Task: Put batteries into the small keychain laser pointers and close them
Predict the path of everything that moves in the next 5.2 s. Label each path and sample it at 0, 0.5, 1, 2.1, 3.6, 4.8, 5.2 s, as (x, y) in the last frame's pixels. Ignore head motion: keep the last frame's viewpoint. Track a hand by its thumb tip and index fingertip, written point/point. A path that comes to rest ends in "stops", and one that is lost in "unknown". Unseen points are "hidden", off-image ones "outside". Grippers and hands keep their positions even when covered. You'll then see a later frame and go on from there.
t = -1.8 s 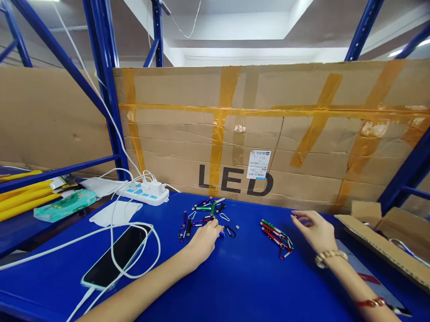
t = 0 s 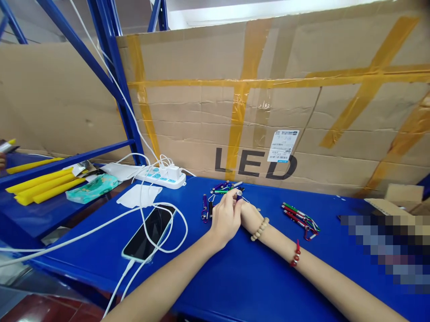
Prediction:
blue laser pointer body: (237, 198) (259, 216) (257, 218) (255, 218) (262, 222) (266, 231) (262, 225)
silver button battery: hidden (273, 206) (263, 215) hidden hidden hidden hidden
left hand: (239, 199)/(238, 191) (261, 222)/(263, 215) (260, 223)/(264, 216) (260, 220)/(259, 214) (263, 224)/(269, 222) (266, 234)/(269, 234) (265, 226)/(273, 224)

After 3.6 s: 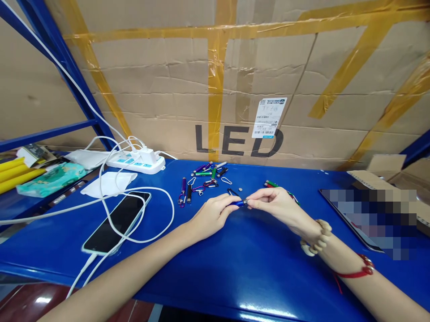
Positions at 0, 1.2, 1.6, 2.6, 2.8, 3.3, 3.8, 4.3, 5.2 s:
blue laser pointer body: (237, 203) (240, 212) (236, 207) (232, 216) (233, 217) (233, 210) (230, 210) (230, 217) (233, 214)
small laser pointer end cap: (247, 203) (245, 210) (245, 212) (244, 216) (245, 217) (242, 211) (243, 209) (242, 220) (242, 216)
left hand: (237, 205)/(244, 202) (239, 216)/(244, 214) (239, 207)/(248, 204) (241, 220)/(241, 219) (241, 220)/(241, 220) (239, 214)/(245, 210) (239, 210)/(243, 208) (239, 222)/(240, 222) (236, 216)/(245, 215)
right hand: (246, 203)/(245, 201) (242, 211)/(252, 228) (241, 204)/(248, 221) (247, 218)/(245, 221) (244, 219)/(246, 222) (240, 210)/(246, 216) (253, 208)/(245, 208) (246, 218)/(244, 223) (240, 217)/(242, 220)

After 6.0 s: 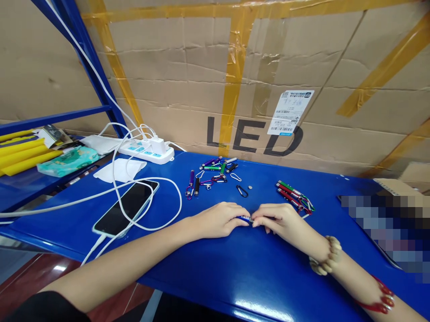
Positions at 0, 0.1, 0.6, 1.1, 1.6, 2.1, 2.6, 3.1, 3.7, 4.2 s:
blue laser pointer body: (243, 219) (243, 220) (242, 215) (245, 210) (244, 208) (244, 214) (245, 215) stops
small laser pointer end cap: (252, 222) (251, 222) (249, 217) (253, 210) (252, 208) (250, 216) (250, 217) (252, 218) (251, 213) (252, 213)
left hand: (248, 223)/(252, 225) (248, 224)/(252, 227) (245, 217)/(250, 221) (248, 212)/(255, 213) (249, 211)/(253, 210) (247, 219)/(250, 218) (247, 219)/(250, 218) (247, 219)/(250, 219) (246, 215)/(249, 216) (248, 215)/(250, 214)
right hand: (252, 220)/(252, 227) (253, 221)/(251, 228) (248, 216)/(251, 231) (248, 214)/(254, 219) (256, 212)/(254, 207) (251, 218)/(251, 216) (249, 218)/(252, 218) (248, 218)/(254, 222) (249, 217)/(250, 217) (251, 212)/(253, 220)

